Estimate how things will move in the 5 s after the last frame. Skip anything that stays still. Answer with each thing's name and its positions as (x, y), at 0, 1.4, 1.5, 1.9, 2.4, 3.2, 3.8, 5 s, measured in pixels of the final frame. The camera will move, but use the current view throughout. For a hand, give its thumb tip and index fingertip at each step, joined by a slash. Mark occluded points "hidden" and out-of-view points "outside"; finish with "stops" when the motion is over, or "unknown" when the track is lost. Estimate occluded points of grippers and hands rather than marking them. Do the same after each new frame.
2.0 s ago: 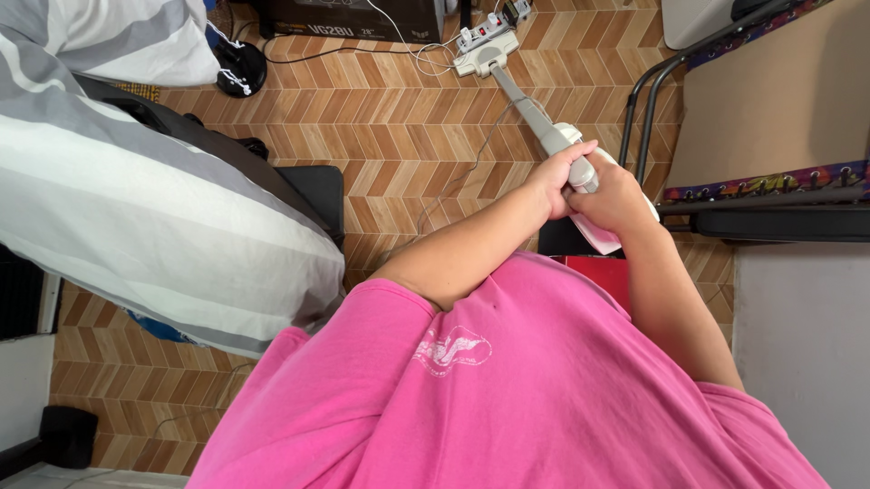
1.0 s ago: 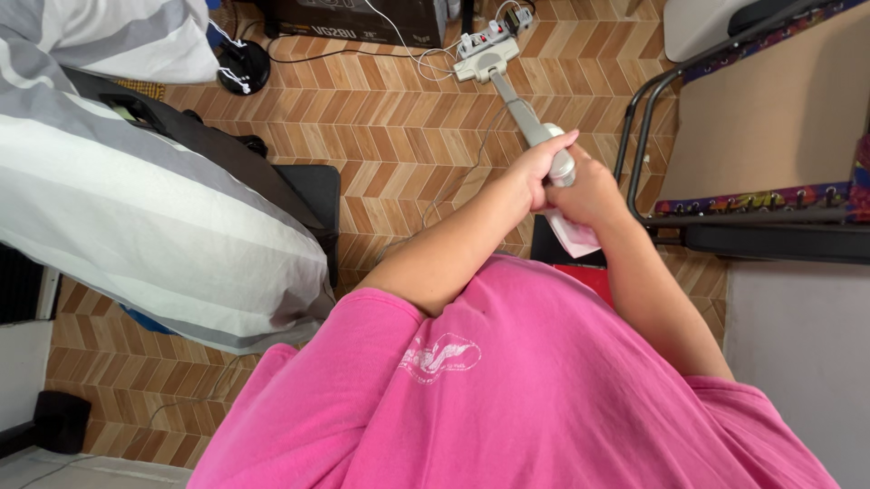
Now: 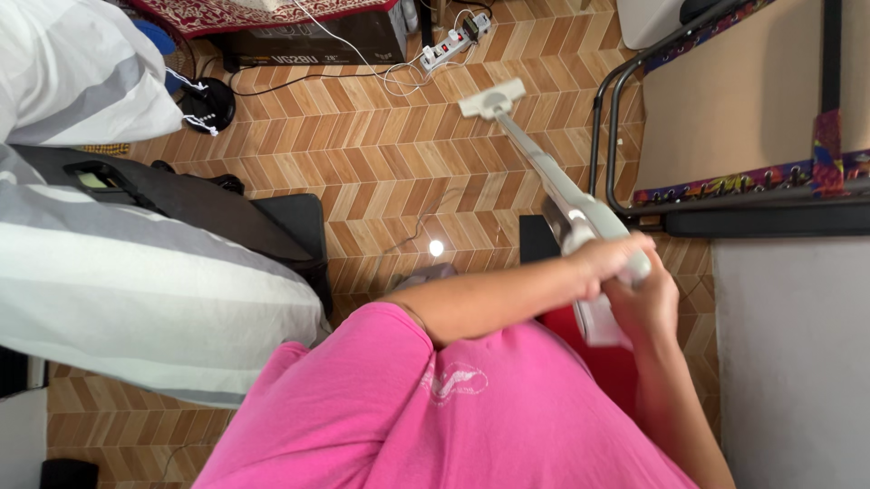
white and gray stick vacuum cleaner: (582, 211) (564, 77) (566, 97) (545, 76) (560, 84) (567, 163) (495, 185) (334, 128)
left hand: (649, 246)/(644, 258) (594, 109)/(582, 109) (610, 148)/(601, 131) (572, 123)/(556, 115) (587, 132)/(572, 124) (627, 183)/(635, 191) (550, 173)/(561, 180) (357, 111)/(377, 115)
right hand: (604, 278)/(621, 254) (558, 112)/(573, 77) (574, 140)/(593, 112) (534, 128)/(552, 96) (548, 127)/(565, 102) (598, 232)/(595, 215) (555, 237)/(542, 211) (375, 145)/(348, 125)

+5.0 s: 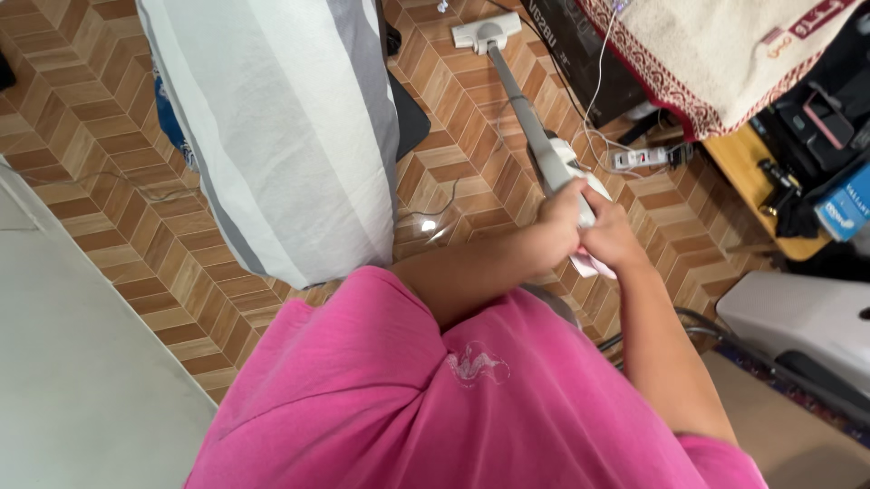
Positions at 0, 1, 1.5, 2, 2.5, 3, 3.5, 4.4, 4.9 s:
white and gray stick vacuum cleaner: (555, 168) (659, 155) (707, 153) (644, 178) (631, 135) (700, 109) (755, 115) (824, 111) (717, 121)
left hand: (582, 178)/(584, 191) (681, 143)/(691, 152) (770, 146)/(762, 161) (691, 173)/(696, 177) (738, 104)/(733, 115) (804, 62)/(768, 63) (791, 92)/(795, 93) outside (773, 98)/(763, 95)
right hand: (575, 233)/(573, 188) (729, 209)/(696, 166) (774, 213)/(760, 177) (714, 222)/(697, 196) (711, 151)/(693, 128) (756, 100)/(722, 59) (799, 119)/(759, 87) outside/(866, 72) (779, 125)/(754, 95)

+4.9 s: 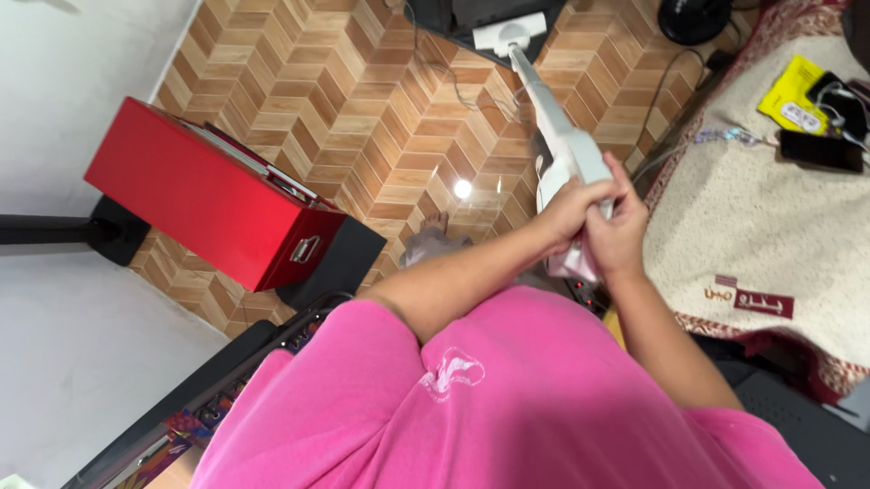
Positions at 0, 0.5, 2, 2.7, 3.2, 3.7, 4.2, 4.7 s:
white and gray stick vacuum cleaner: (567, 145) (558, 153) (422, 159) (403, 102) (412, 84) (449, 137) (496, 169) (486, 188)
left hand: (613, 186)/(617, 189) (610, 176)/(618, 185) (465, 164)/(480, 180) (446, 132)/(458, 134) (461, 90)/(470, 113) (521, 140)/(533, 162) (603, 160)/(611, 184) (541, 194)/(562, 205)
right hand: (588, 205)/(604, 157) (585, 198)/(598, 146) (455, 192)/(447, 144) (436, 154)/(434, 102) (437, 108)/(453, 74) (498, 163)/(508, 125) (560, 179)/(571, 145) (528, 225)/(518, 174)

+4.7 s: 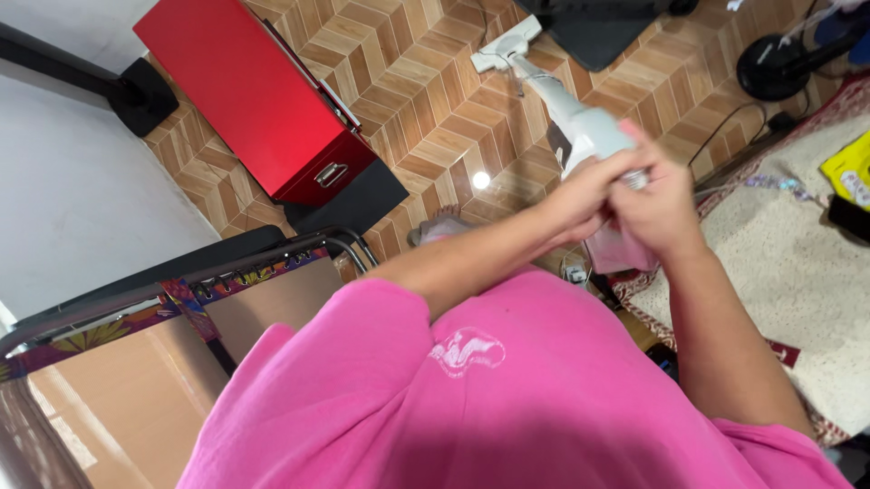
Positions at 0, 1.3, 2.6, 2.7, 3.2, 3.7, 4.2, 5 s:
white and gray stick vacuum cleaner: (582, 132) (624, 162) (647, 184) (654, 185) (714, 124) (725, 177) (666, 235) (626, 136)
left hand: (640, 152)/(650, 173) (726, 189)/(731, 208) (685, 274)/(656, 297) (683, 271)/(651, 295) (712, 159)/(703, 171) (722, 226)/(711, 239) (674, 337)/(695, 318) (627, 195)/(629, 195)
right hand: (612, 181)/(620, 127) (670, 205)/(694, 166) (651, 239)/(695, 242) (649, 233)/(696, 234) (689, 152)/(738, 135) (688, 222)/(738, 207) (645, 300)/(692, 292) (587, 165)/(642, 143)

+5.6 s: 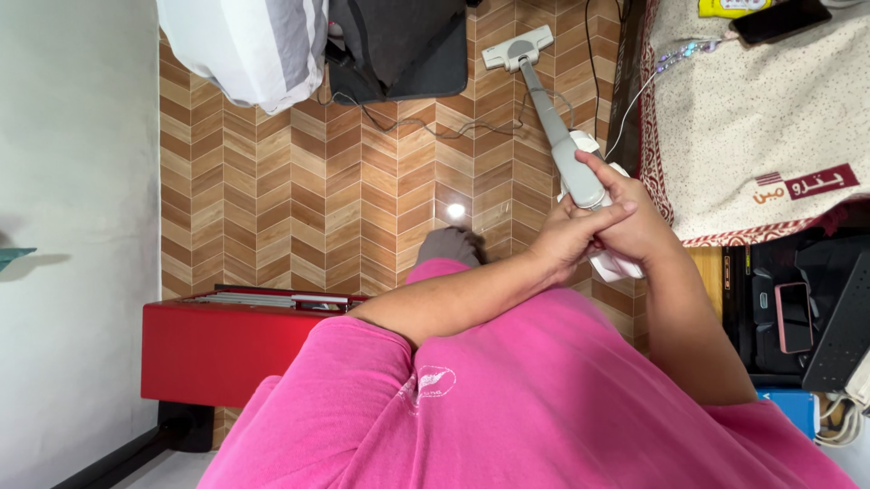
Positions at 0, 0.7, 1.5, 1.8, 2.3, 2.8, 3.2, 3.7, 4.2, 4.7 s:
white and gray stick vacuum cleaner: (571, 162) (518, 77) (523, 128) (553, 262) (561, 319) (527, 136) (521, 135) (567, 371) (522, 313) (485, 261)
left hand: (626, 207)/(612, 194) (562, 121)/(567, 119) (565, 200)/(576, 179) (626, 398)/(619, 392) (611, 480)/(622, 466) (540, 223)/(541, 219) (547, 221)/(552, 225) outside (562, 301)/(557, 300) (495, 235)/(507, 244)
right hand: (574, 213)/(576, 156) (520, 139)/(527, 83) (547, 174)/(574, 150) (613, 344)/(636, 322) (616, 419)/(643, 402) (526, 184)/(559, 170) (517, 189)/(554, 164) outside/(609, 410) (538, 397)/(534, 319) (532, 327)/(507, 255)

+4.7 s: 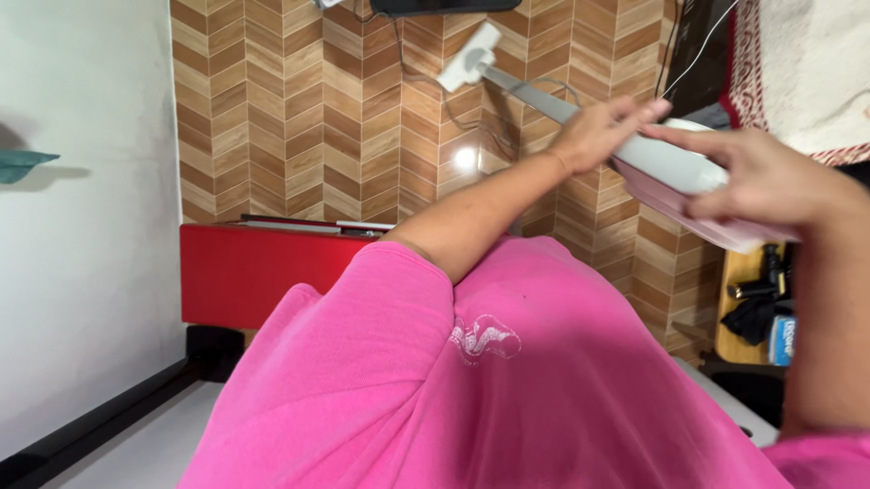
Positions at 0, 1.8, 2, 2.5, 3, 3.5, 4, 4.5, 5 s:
white and gray stick vacuum cleaner: (632, 149) outside (630, 8) (672, 34) outside (682, 7) (656, 56) (612, 43) (531, 49)
left hand: (660, 113)/(645, 137) outside outside outside outside outside/(659, 4) (729, 56)/(702, 46) (719, 37)/(665, 27) (594, 43)/(563, 37)
right hand: (698, 215)/(663, 141) outside outside outside (693, 26)/outside (708, 76)/outside (694, 111)/(665, 63) (668, 92)/(646, 41) (573, 85)/(543, 46)

